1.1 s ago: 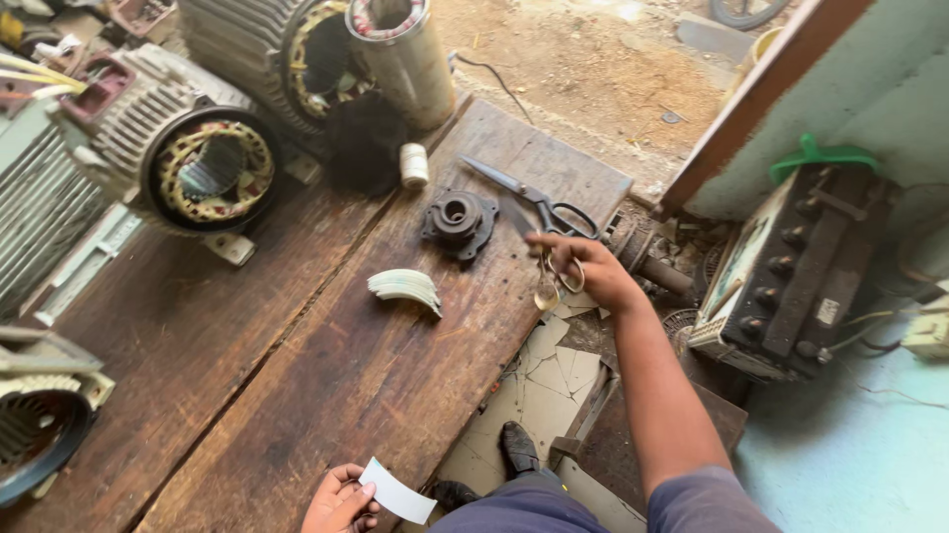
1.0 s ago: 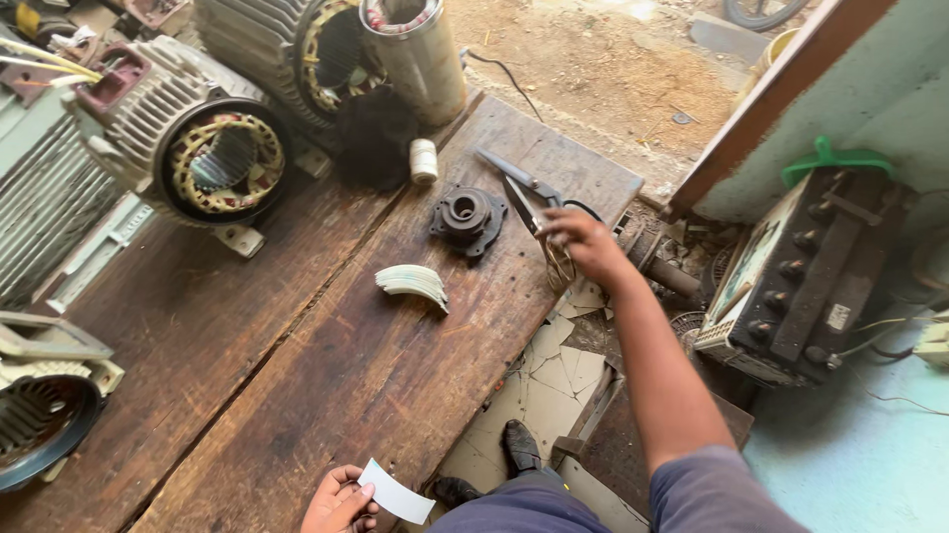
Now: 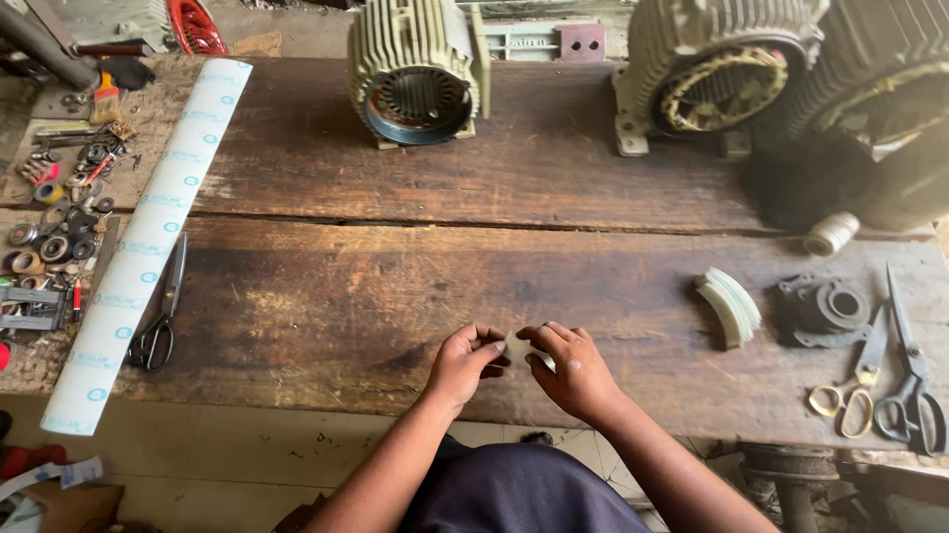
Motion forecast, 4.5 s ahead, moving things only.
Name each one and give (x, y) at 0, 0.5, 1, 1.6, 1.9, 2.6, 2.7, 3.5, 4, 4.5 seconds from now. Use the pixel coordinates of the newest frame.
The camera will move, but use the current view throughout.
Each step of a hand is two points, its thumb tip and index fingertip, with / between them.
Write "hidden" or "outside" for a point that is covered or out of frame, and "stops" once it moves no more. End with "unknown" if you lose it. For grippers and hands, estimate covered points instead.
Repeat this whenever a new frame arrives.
small white insulation paper strip: (523, 351) (479, 328) (479, 325) (471, 315) (450, 318) (546, 155) (531, 129) (525, 195) (543, 269) (561, 338)
olive-green finned empty motor housing: (417, 71) (417, 71) (417, 71) (417, 71) (417, 71) (417, 71) (444, 75) (452, 147) (450, 230) (458, 289)
left hand: (499, 343)/(501, 341) (470, 334)/(469, 330) (470, 320)/(471, 319) (460, 305)/(461, 302) (435, 310)/(436, 305) (421, 155)/(368, 117) (427, 145)/(378, 109) (414, 201)/(376, 170) (412, 288)/(376, 260) (427, 369)/(368, 302)
right hand: (531, 359)/(520, 335) (481, 331)/(470, 310) (463, 335)/(470, 302) (458, 326)/(461, 293) (436, 328)/(439, 294) (517, 144)/(559, 123) (504, 119)/(550, 84) (501, 192)/(538, 159) (515, 273)/(546, 231) (532, 336)/(569, 292)

